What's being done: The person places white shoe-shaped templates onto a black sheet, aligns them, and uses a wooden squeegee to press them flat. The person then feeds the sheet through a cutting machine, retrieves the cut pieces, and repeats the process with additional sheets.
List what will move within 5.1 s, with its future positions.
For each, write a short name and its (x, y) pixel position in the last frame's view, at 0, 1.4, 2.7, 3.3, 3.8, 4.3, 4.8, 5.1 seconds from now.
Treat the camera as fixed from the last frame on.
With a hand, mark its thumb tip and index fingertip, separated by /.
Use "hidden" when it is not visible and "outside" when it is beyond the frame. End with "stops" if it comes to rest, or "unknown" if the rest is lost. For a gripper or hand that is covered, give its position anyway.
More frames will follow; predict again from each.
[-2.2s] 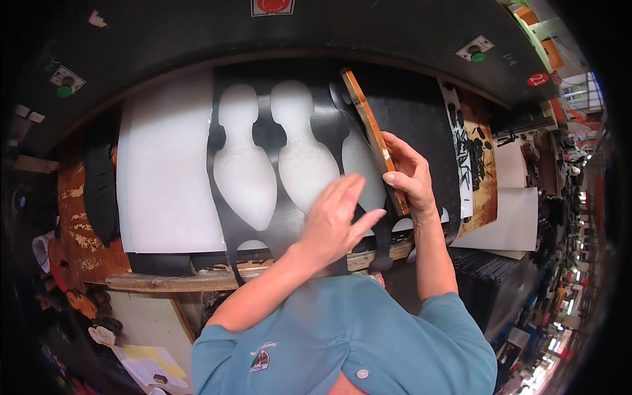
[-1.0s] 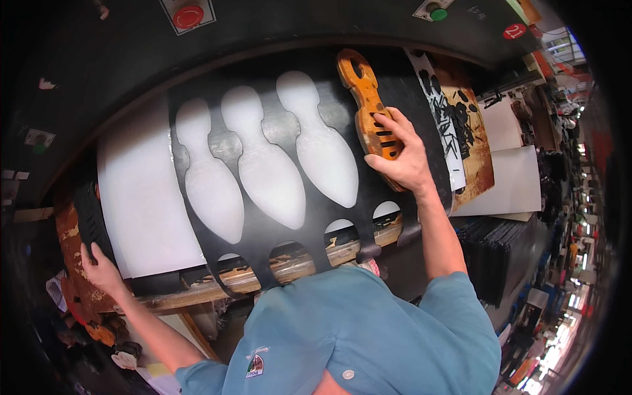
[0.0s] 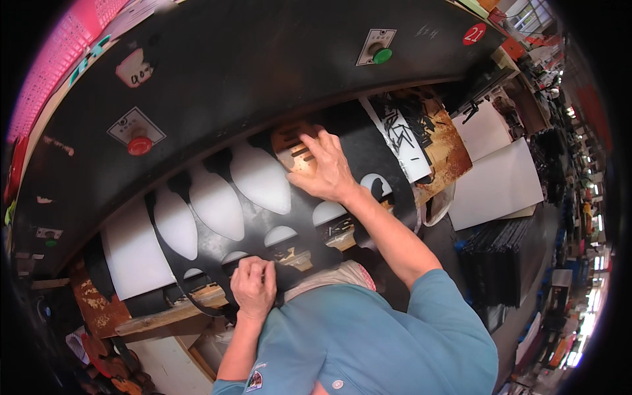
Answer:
orange sole-shaped cutting die: (294, 143) (309, 169) (341, 195) (330, 194) (367, 184) (343, 183) (333, 186) (332, 188)
large black sheet: (272, 207) (282, 205) (271, 253) (271, 253) (271, 253) (276, 252) (278, 252) (276, 271)
black slotted sole piece: hidden hidden (322, 228) (189, 266) (110, 295) (123, 308) hidden hidden
wooden sliding table with white cutting board: (252, 212) (269, 214) (263, 257) stops
left hand: (269, 263)/(265, 265) (261, 258)/(255, 263) (353, 249)/(346, 237) (186, 290)/(187, 286) (130, 292)/(121, 283) (222, 276)/(206, 255) (216, 286)/(207, 269) (282, 325)/(282, 322)
right hand: (296, 172)/(305, 138) (351, 196)/(357, 200) (356, 231)/(341, 193) (347, 235)/(331, 195) (366, 229)/(366, 187) (351, 231)/(347, 195) (344, 234)/(344, 195) (343, 234)/(348, 198)

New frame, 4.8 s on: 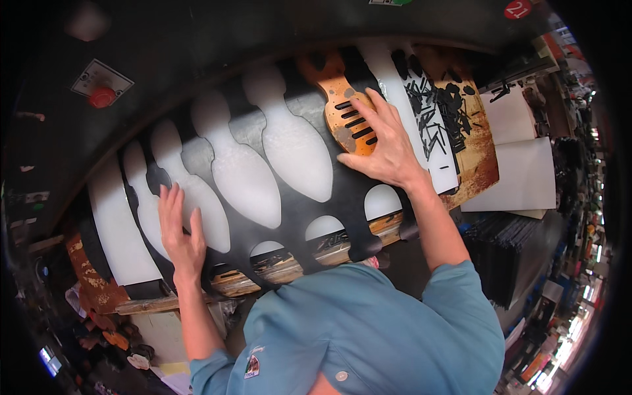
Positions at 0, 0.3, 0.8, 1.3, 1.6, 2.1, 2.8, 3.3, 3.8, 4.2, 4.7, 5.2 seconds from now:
orange sole-shaped cutting die: (342, 104) (341, 106) (356, 130) (356, 130) (356, 130) (356, 130) (381, 159) (386, 158) (398, 160) (477, 169) (449, 151) (414, 160)
large black sheet: (267, 173) (260, 195) (279, 209) (283, 230) (284, 226) (273, 245) (282, 216) (290, 199) stops
black slotted sole piece: hidden hidden hidden hidden hidden hidden hidden (377, 193) (291, 217) (271, 235) (275, 231) (271, 237)
wooden sliding table with white cutting board: (257, 183) (256, 185) (266, 188) (271, 188) (272, 187) (267, 193) (272, 199) stops
left hand: (191, 212)/(180, 191) (263, 263)/(263, 260) (260, 254)/(259, 256) (295, 253)/(288, 250) (295, 244)/(285, 237) (311, 274)/(301, 263) (339, 210)/(331, 186) (407, 248)/(392, 210) (276, 237)/(285, 225) (263, 270)/(268, 260) (267, 264)/(269, 251) (263, 269)/(266, 256)
right hand: (349, 156)/(355, 109) (348, 157)/(359, 113) (427, 105)/(432, 112) (378, 195)/(387, 204) (377, 195)/(385, 204) (379, 196)/(395, 170) (383, 227)/(388, 175) (403, 216)/(392, 178) (432, 206)/(407, 180) (518, 243)/(493, 183) (485, 183)/(455, 160) (432, 180)/(431, 167)

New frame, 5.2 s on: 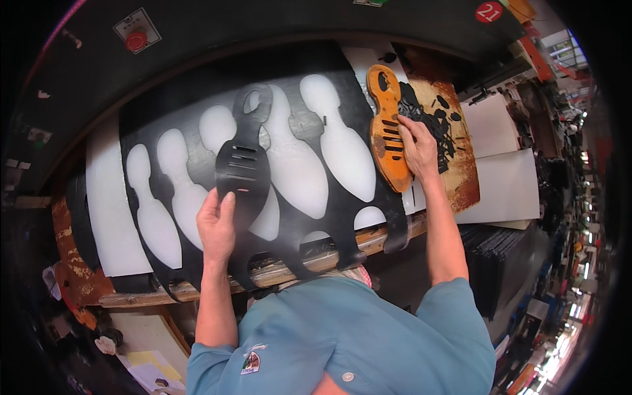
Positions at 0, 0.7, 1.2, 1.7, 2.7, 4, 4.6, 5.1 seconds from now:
orange sole-shaped cutting die: (389, 128) (398, 110) (392, 117) (383, 129) (222, 155) (191, 210) hidden hidden
large black sheet: (272, 168) (272, 168) (272, 168) (264, 163) (257, 179) (259, 239) (288, 227) (268, 232)
black slotted sole piece: (245, 158) (97, 201) (80, 224) (80, 224) (80, 224) hidden hidden hidden
wooden sliding table with white cutting board: (262, 178) (262, 178) (262, 178) (262, 178) (262, 178) (262, 178) (264, 187) (249, 210)
left hand: (232, 194)/(236, 183) (96, 225)/(94, 219) (103, 183)/(93, 175) (244, 149)/(215, 114) (169, 194)/(149, 171) unknown
right hand: (403, 129)/(402, 119) (396, 147)/(410, 115) (388, 161)/(405, 124) (382, 173)/(396, 131) (256, 217)/(241, 164) (240, 239)/(223, 194) (458, 144)/(442, 151) (344, 208)/(353, 214)

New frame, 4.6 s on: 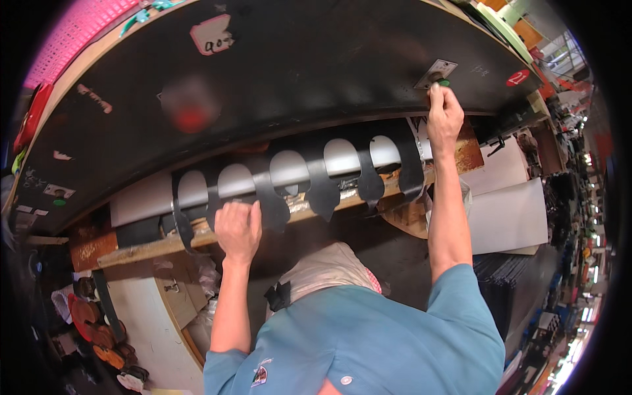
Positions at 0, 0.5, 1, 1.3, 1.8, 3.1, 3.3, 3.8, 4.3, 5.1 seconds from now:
orange sole-shaped cutting die: hidden hidden (256, 144) (256, 144) (248, 207) (294, 217) (296, 219) (323, 243) stops
large black sheet: (311, 163) (291, 177) (277, 173) (314, 242) (314, 242) (314, 242) (314, 242) (314, 242) (322, 253) (304, 270)
black slotted sole piece: hidden hidden hidden hidden (224, 231) (103, 256) (104, 267) hidden hidden hidden
wooden sliding table with white cutting board: (286, 178) (269, 190) (253, 187) (267, 248) (267, 248) (267, 248) (267, 248) (287, 255) (303, 278) (286, 313)
left hand: (257, 203)/(251, 214) (256, 195)/(251, 206) (263, 201)/(256, 211) (245, 235)/(245, 240) (239, 259)/(219, 240) (126, 275)/(111, 266) (204, 297)/(198, 284) (290, 307)/(285, 312) (275, 283)/(268, 285) (278, 294)/(268, 295)
right hand: (435, 86)/(428, 97) (359, 155)/(366, 162) (387, 147)/(390, 154) (283, 202)/(288, 162) (284, 240)/(262, 200) (338, 260)/(317, 225) (340, 261)/(326, 217) (408, 209)/(412, 194) (417, 229)/(417, 233) (395, 244)/(396, 252)

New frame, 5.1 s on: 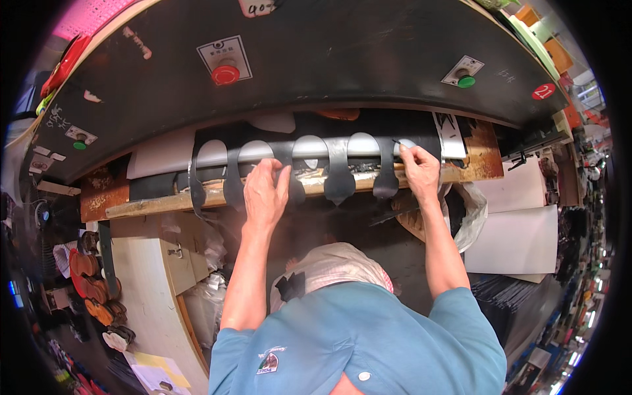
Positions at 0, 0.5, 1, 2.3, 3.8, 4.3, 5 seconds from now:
orange sole-shaped cutting die: (339, 115) (295, 148) (326, 153) (367, 179) hidden (391, 196) (316, 207)
large black sheet: (316, 138) (293, 199) (293, 199) (293, 199) (350, 264) (335, 245) (287, 233)
black slotted sole piece: hidden hidden (327, 160) (135, 200) hidden hidden hidden
wooden sliding table with white cutting board: (291, 158) (250, 193) (250, 193) (250, 193) (338, 277) (315, 251) (274, 226)
left hand: (287, 171)/(278, 167) (262, 158)/(254, 142) (280, 196)/(259, 168) (196, 218)/(194, 203) (306, 263)/(300, 264) (305, 269)/(298, 270) (269, 209)/(262, 188)
right hand: (401, 146)/(402, 158) (320, 189)/(313, 142) (364, 211)/(348, 165) (389, 219)/(378, 184) (406, 235)/(412, 242) (399, 238)/(403, 245) (342, 246)/(333, 205)

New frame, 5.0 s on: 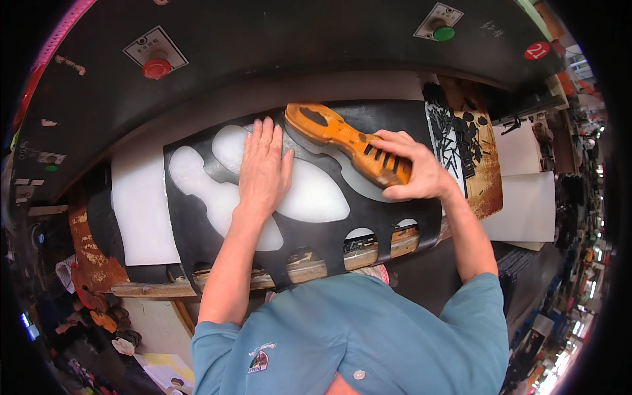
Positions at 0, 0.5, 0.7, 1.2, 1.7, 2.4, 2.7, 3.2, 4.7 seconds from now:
orange sole-shaped cutting die: (351, 144) (418, 142) (423, 155) (512, 149) (493, 160) (451, 156) (424, 155) (429, 141) (415, 147)
large black sheet: (311, 188) (311, 188) (311, 188) (311, 188) (311, 188) (311, 188) (311, 188) (311, 188) (301, 197)
black slotted sole piece: hidden (418, 153) (428, 153) (269, 128) (273, 127) (277, 127) (278, 127) (263, 133) (97, 205)
left hand: (287, 151)/(275, 126) (397, 227)/(378, 159) (398, 225)/(402, 183) (233, 166)/(241, 163) (239, 167)/(247, 168) (241, 168)/(249, 165) (241, 169)/(248, 165) (233, 168)/(229, 152) (241, 171)/(232, 141)
right hand: (388, 193)/(373, 141) (433, 182)/(413, 153) (431, 191)/(414, 163) (532, 188)/(503, 138) (520, 176)/(502, 151) (448, 163)/(450, 153) (431, 167)/(439, 156) (405, 176)/(438, 146) (408, 191)/(422, 146)

